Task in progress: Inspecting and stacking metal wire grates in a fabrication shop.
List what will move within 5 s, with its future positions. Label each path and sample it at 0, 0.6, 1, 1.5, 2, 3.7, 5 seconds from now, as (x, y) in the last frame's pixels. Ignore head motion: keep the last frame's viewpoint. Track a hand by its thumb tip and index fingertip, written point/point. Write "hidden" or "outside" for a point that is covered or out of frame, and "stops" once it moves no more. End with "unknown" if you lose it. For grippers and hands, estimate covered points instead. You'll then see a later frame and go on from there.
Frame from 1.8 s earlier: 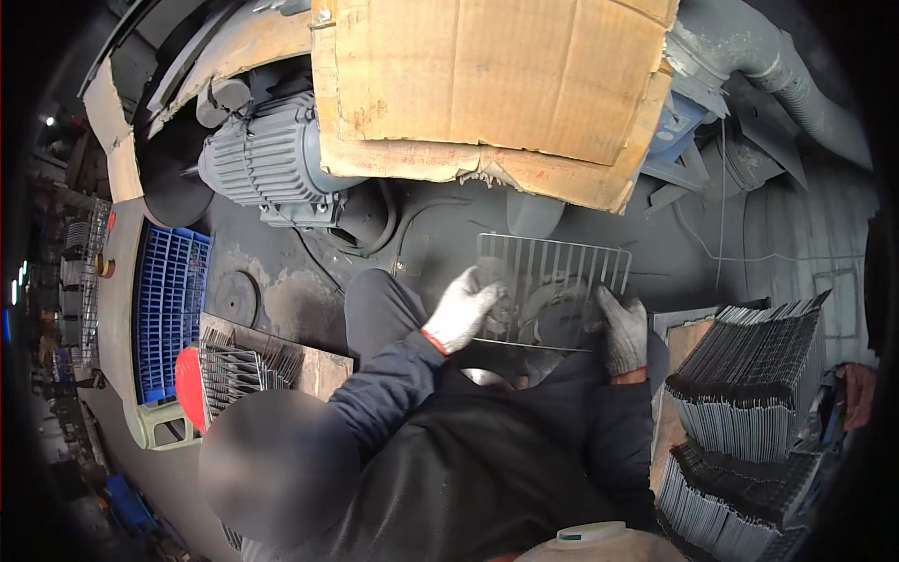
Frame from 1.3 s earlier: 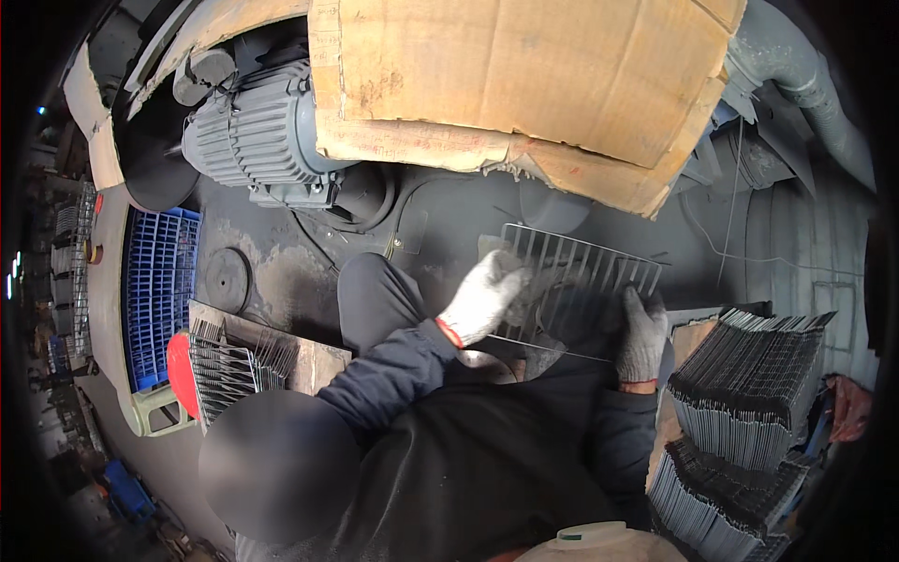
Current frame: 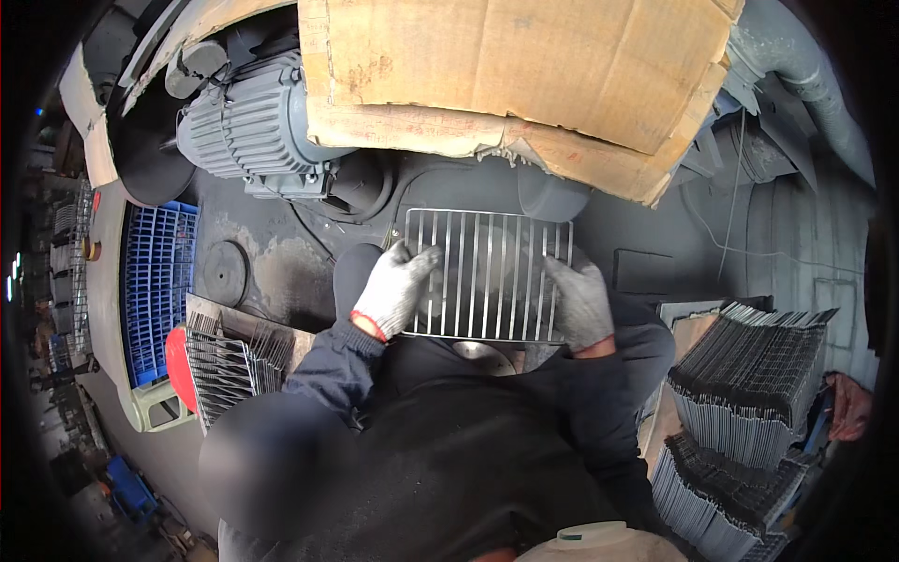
metal wire grate: (486, 275) (502, 275) (504, 275) (493, 331) (525, 287) (570, 289) (483, 265)
left hand: (447, 252)/(443, 254) (459, 243)/(463, 247) (457, 254)/(458, 258) (462, 342)/(444, 312) (464, 299)/(460, 301) (526, 264)/(523, 258) (438, 241)/(445, 242)
right hand: (559, 264)/(552, 259) (577, 274)/(570, 266) (568, 269)/(566, 252) (499, 347)/(513, 302) (624, 343)/(639, 314) (620, 289)/(616, 280) (559, 273)/(552, 263)

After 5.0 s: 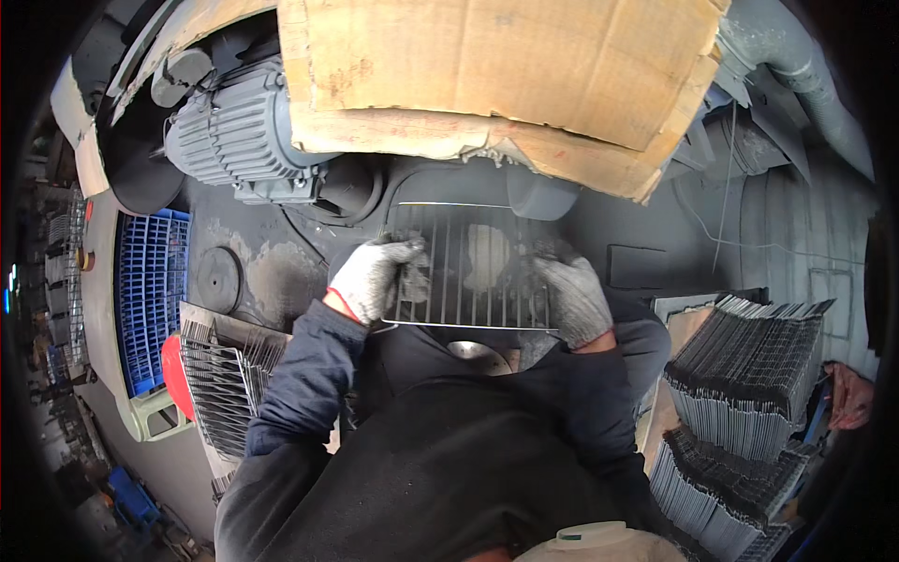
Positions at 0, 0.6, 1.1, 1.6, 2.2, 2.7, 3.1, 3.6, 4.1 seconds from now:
metal wire grate: (472, 266) (449, 279) (474, 317) (489, 321) (485, 325) (513, 322) (493, 296) (453, 329) (492, 320)
left hand: (426, 243)/(433, 244) (392, 262)/(397, 260) (415, 326)/(403, 313) (425, 327)/(415, 314) (414, 325)/(409, 304) (434, 337)/(434, 326) (406, 343)/(414, 321) (458, 386)/(440, 361) (434, 328)/(426, 319)
right hand: (549, 271)/(541, 261) (514, 268)/(509, 253) (538, 321)/(538, 299) (556, 327)/(559, 310) (550, 336)/(556, 315) (601, 328)/(599, 305) (547, 405)/(556, 336) (518, 355)/(526, 334) (605, 328)/(667, 309)

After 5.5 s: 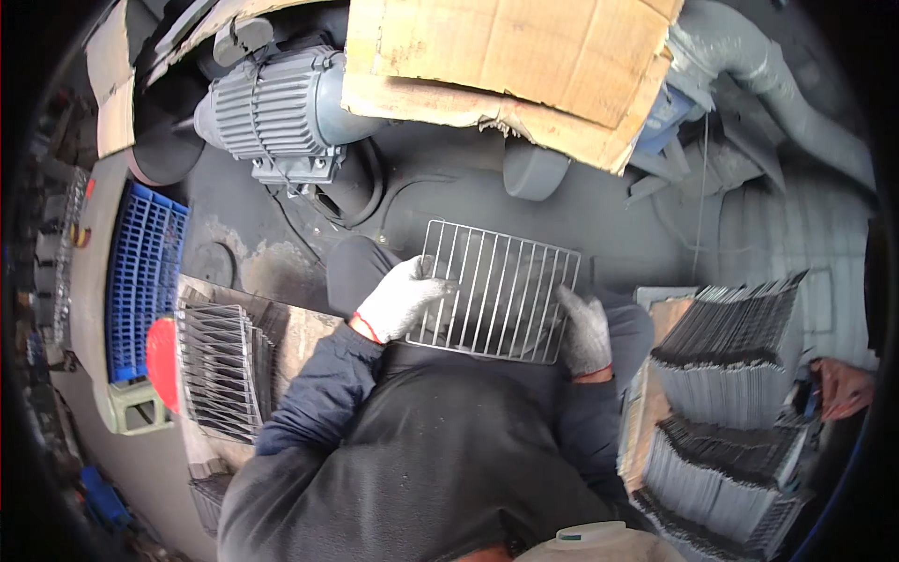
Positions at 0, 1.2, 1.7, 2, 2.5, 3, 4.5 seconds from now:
metal wire grate: (494, 291) (480, 249) (521, 255) (498, 249) (486, 252) (698, 322) (784, 366)
left hand: (450, 284)/(450, 276) (417, 231)/(436, 227) (482, 244)/(495, 238) (452, 239)/(468, 229) (422, 237)/(429, 224) (453, 237)/(465, 233) (453, 288)/(456, 289)
right hand: (560, 288)/(554, 286) (564, 238)/(552, 234) (598, 254)/(586, 248) (574, 243)/(564, 249) (543, 243)/(533, 238) (711, 357)/(718, 339) (767, 365)/(790, 362)

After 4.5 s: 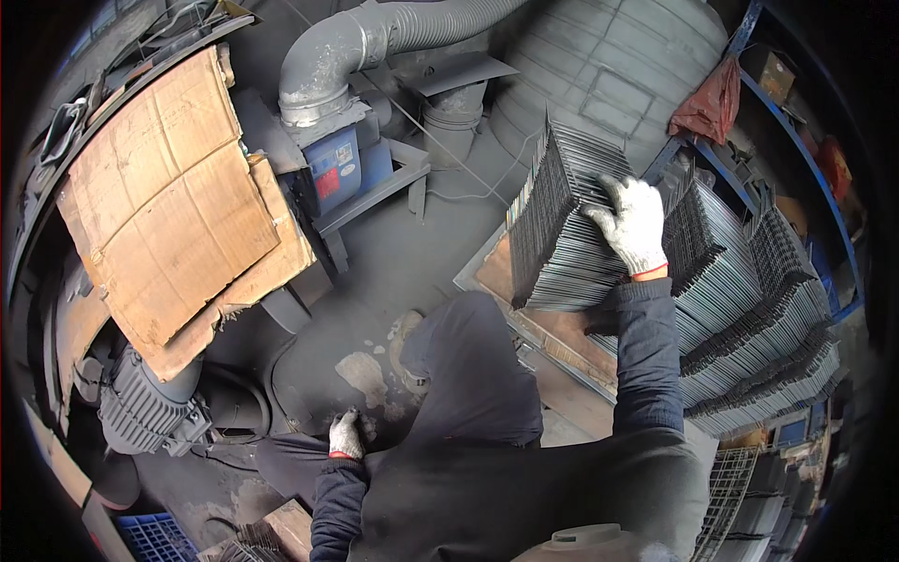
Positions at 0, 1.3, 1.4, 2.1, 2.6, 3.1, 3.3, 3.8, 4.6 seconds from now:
metal wire grate: hidden hidden hidden outside outside outside (236, 544) (325, 393) (320, 384)
left hand: (354, 411)/(358, 410) (354, 405)/(357, 408) (353, 408)/(357, 411) (208, 557)/(187, 544) outside outside outside (273, 415)/(247, 405) (280, 401)/(283, 400)
right hand: (588, 207)/(605, 178) (601, 201)/(617, 181) (567, 234)/(579, 208) (374, 421)/(376, 411) (376, 430)/(384, 422) (381, 424)/(353, 394) (355, 419)/(326, 381) (361, 347)/(360, 349) (342, 345)/(344, 342)

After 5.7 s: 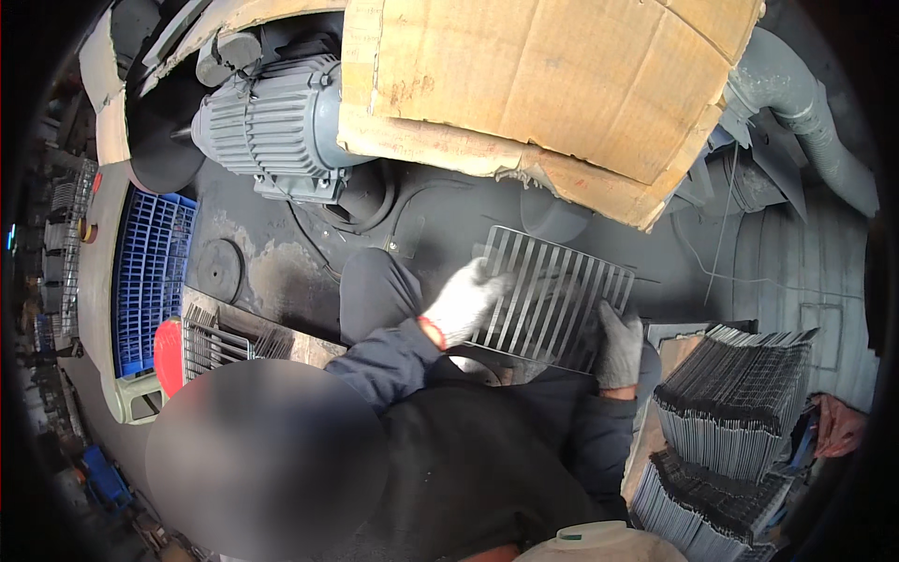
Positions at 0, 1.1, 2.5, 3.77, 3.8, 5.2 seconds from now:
metal wire grate: (548, 299) (566, 310) (484, 341) (479, 353) (479, 355) (525, 321)
left hand: (507, 277)/(504, 274) (527, 281)/(533, 273) (432, 341)/(431, 333) (451, 368)/(449, 347) (452, 364)/(449, 343) (463, 315)/(457, 318)
right hand: (602, 303)/(598, 294) (631, 313)/(625, 301) (553, 344)/(555, 323) (503, 371)/(525, 343) (506, 371)/(528, 346) (614, 334)/(619, 317)

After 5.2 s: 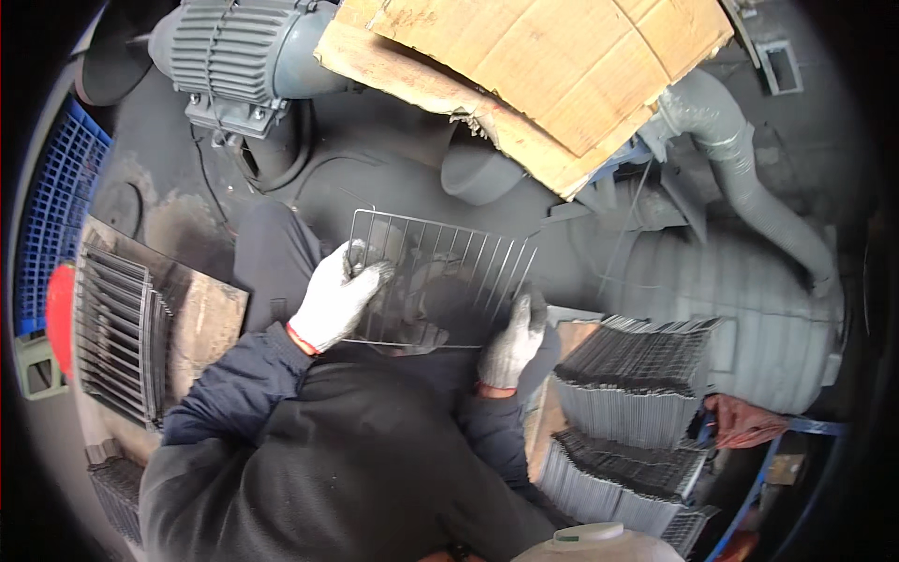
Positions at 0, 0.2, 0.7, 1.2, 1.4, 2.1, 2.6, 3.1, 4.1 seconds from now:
metal wire grate: (435, 281) (443, 291) (428, 282) (469, 258) (426, 250) (427, 241) (417, 243) (405, 242) (402, 251)
left hand: (382, 261)/(375, 264) (396, 280)/(394, 275) (394, 263)/(393, 253) (430, 236)/(430, 226) (392, 218)/(391, 213) (385, 216)/(377, 216) (372, 219)/(370, 212) (358, 214)/(353, 211) (355, 214)/(355, 213)
right hand: (524, 300)/(527, 288) (505, 304)/(504, 293) (488, 292)/(486, 284) (522, 271)/(520, 263) (490, 251)/(485, 243) (487, 249)/(485, 239) (476, 244)/(474, 238) (461, 239)/(459, 232) (462, 237)/(454, 235)

